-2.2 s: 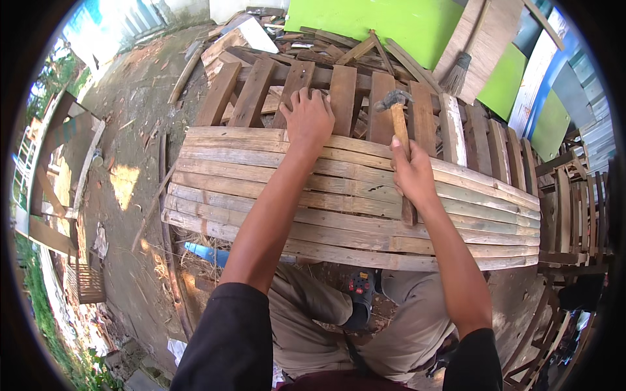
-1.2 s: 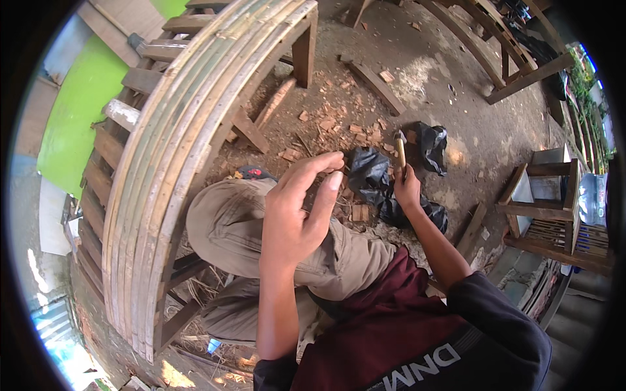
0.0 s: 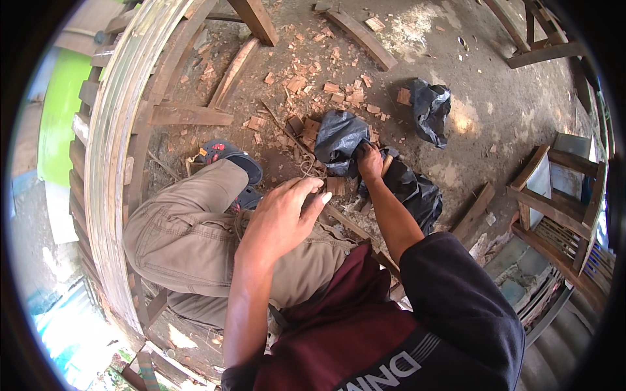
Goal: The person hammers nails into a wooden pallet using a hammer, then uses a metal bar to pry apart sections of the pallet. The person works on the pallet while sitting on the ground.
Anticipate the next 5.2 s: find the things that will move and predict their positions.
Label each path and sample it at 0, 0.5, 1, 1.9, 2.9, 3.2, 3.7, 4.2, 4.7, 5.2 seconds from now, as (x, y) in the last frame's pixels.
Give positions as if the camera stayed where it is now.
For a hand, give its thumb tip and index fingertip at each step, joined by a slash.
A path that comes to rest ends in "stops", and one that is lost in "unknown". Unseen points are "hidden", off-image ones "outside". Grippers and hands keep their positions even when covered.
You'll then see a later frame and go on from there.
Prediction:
wooden-handled claw hammer: (387, 162) (387, 162) (391, 160) (100, 204) (85, 197) (85, 199) (87, 199) (83, 209) (84, 222) (83, 227)
small metal nail: hidden (377, 167) (331, 176) (122, 229) (96, 222) stops
left hand: (324, 196)/(316, 186) (327, 198)/(317, 186) (326, 197)/(318, 183) (133, 240)/(118, 233) (94, 225)/(96, 224) stops
right hand: (359, 150)/(361, 145) (378, 163)/(382, 162) (376, 161)/(379, 162) (126, 229)/(122, 222) (95, 216)/(93, 184) (96, 216)/(94, 186) (95, 214)/(94, 188) (84, 219)/(93, 204) (83, 230)/(94, 216) (81, 234)/(93, 220)

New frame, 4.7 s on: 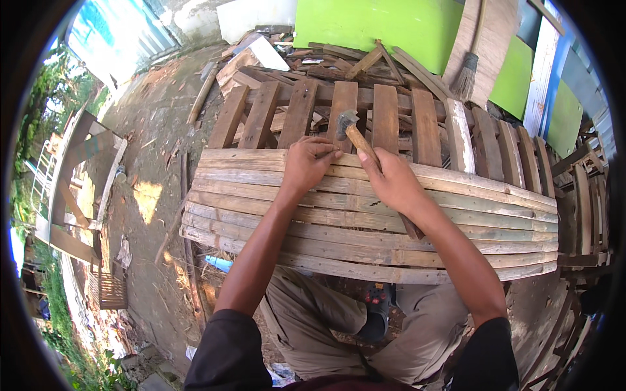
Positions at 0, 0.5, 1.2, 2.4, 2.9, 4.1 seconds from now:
wooden-handled claw hammer: (367, 152) (366, 155) (367, 147) (392, 151) (393, 188) (383, 194)
left hand: (340, 155)/(336, 147) (341, 155)/(336, 148) (340, 157)/(333, 150) (302, 127)/(283, 123) (311, 137)/(293, 132) (315, 143)/(295, 133)
right hand: (360, 153)/(374, 170) (360, 157)/(376, 175) (360, 153)/(376, 171) (393, 155)/(383, 167) (388, 202)/(395, 216) (376, 205)/(384, 213)

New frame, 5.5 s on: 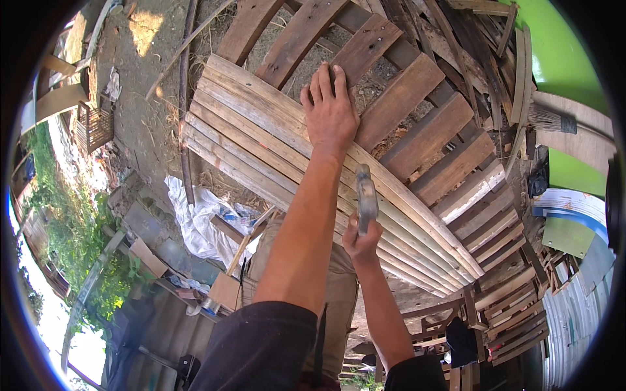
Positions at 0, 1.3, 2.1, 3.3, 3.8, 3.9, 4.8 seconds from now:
wooden-handled claw hammer: (366, 203) (372, 189) (368, 185) (371, 178) (367, 172) (374, 180) (389, 210)
left hand: (352, 90)/(337, 68) (352, 90)/(338, 68) (352, 89)/(338, 68) (355, 86)/(340, 65) (348, 81)/(340, 63) (343, 79)/(338, 60) (350, 166)/(343, 136)
right hand: (350, 211)/(356, 216) (358, 207)/(357, 210) (355, 205)/(356, 208) (361, 194)/(361, 200) (358, 185)/(359, 197) (361, 192)/(360, 198) (379, 216)/(374, 220)

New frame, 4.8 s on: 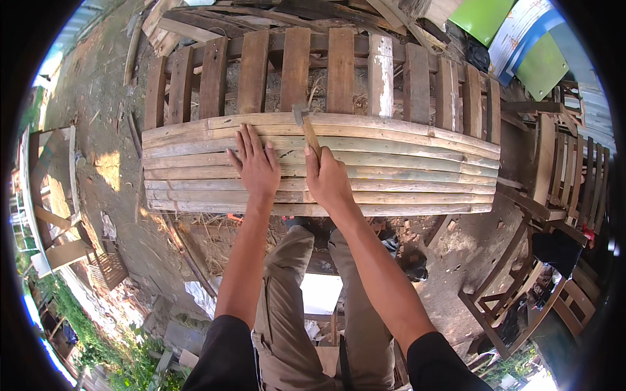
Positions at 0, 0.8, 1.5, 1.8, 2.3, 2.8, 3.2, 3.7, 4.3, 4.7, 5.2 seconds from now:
wooden-handled claw hammer: (312, 140) (365, 137) (416, 168) (424, 236) (381, 261) (379, 256) (379, 255) (379, 258) (379, 255) (383, 265) (391, 283)
small metal nail: hidden hidden hidden hidden hidden hidden hidden (376, 252) (377, 250) (411, 269) (397, 263)
left hand: (269, 143)/(247, 126) (283, 139)/(257, 119) (320, 174)/(302, 147) (372, 238)/(375, 218) (381, 262)/(385, 251) (374, 256)/(374, 245) (374, 255)/(374, 245) (376, 256)/(374, 245) (378, 257)/(376, 247) (407, 272)/(409, 266) (398, 263)/(399, 259)
right hand: (305, 149)/(314, 163) (362, 141)/(360, 145) (409, 151)/(401, 156) (409, 239)/(409, 235) (372, 267)/(375, 268) (373, 245)/(376, 244) (373, 244)/(375, 243) (378, 250)/(375, 249) (377, 250)/(379, 249) (412, 272)/(415, 271) (397, 259)/(400, 257)

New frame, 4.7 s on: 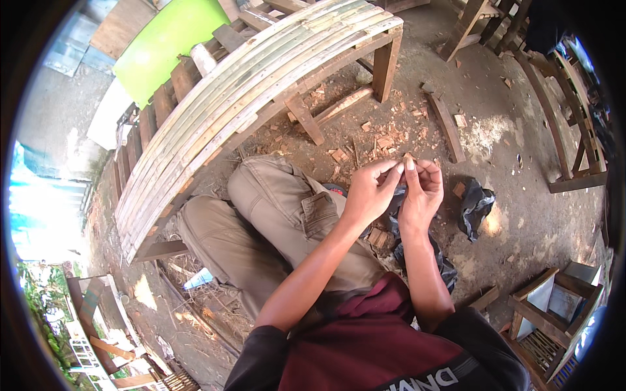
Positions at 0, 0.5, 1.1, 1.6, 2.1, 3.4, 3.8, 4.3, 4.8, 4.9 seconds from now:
wooden-handled claw hammer: (424, 225) (428, 224) (429, 219) (373, 96) (229, 70) (227, 73) (194, 88) (185, 91) stops
small metal nail: (405, 162) (380, 175) (313, 118) (181, 111) (194, 100) (197, 101) stops
left hand: (401, 169)/(401, 164) (378, 171)/(380, 170) (311, 123)/(310, 108) (184, 112)/(187, 112) (193, 99)/(191, 98) (196, 100)/(194, 100) stops
right hand: (411, 165)/(417, 163) (397, 183)/(404, 180) (420, 225)/(425, 228) (356, 129)/(360, 111) (235, 88)/(238, 85) (231, 83)/(235, 87) (203, 97)/(216, 100) (198, 98)/(212, 99) stops

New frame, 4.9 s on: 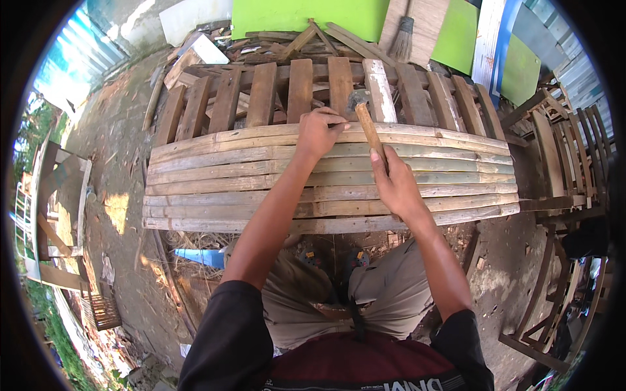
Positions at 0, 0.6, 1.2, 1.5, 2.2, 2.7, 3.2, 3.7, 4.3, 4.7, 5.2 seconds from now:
wooden-handled claw hammer: (372, 135) (373, 132) (396, 115) (381, 120) (380, 118) (391, 105) (421, 88) (401, 119) (371, 158) (430, 185) (446, 252)
left hand: (348, 126)/(345, 123) (346, 126)/(344, 121) (330, 113)/(330, 106) (317, 94)/(305, 85) (325, 95)/(311, 84) (325, 95)/(308, 85) (325, 94)/(307, 84) (329, 93)/(314, 85) (303, 88)/(307, 85) (319, 133)/(326, 130) (432, 310)/(437, 303)
right hand: (374, 153)/(378, 160) (376, 151)/(379, 159) (392, 136)/(386, 144) (386, 140)/(385, 144) (392, 152)/(387, 151) (396, 149)/(388, 147) (411, 143)/(399, 140) (399, 166)/(393, 175) (381, 177)/(385, 193) (416, 199)/(428, 193) (435, 290)/(442, 290)

